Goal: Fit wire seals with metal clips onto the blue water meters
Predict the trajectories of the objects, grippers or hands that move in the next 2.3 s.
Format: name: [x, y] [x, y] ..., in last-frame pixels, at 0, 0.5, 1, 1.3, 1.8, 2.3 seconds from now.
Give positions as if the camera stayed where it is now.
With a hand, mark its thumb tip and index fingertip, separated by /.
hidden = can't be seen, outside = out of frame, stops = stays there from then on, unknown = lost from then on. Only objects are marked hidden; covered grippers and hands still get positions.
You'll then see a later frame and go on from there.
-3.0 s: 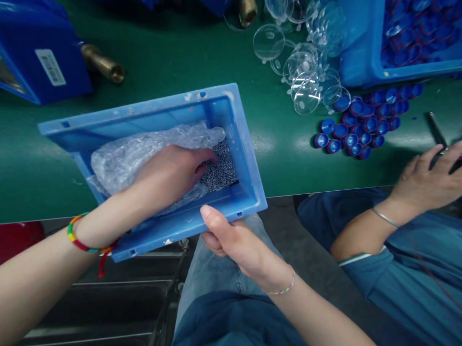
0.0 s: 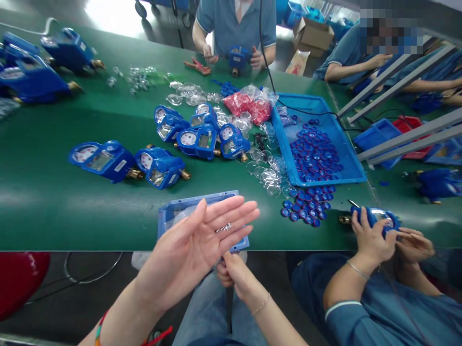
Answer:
small blue plastic bin: [202, 223] [187, 234] stops
bunch of small metal screws: [224, 228] [218, 275] hidden hidden [162, 341] [166, 284]
left hand: [203, 202]/[243, 197] [185, 234]/[237, 211] unknown
right hand: [399, 208]/[370, 231] [248, 291]/[244, 274] [217, 334]/[216, 315] [213, 327]/[214, 309] [222, 304]/[226, 277] [240, 238]/[244, 240]

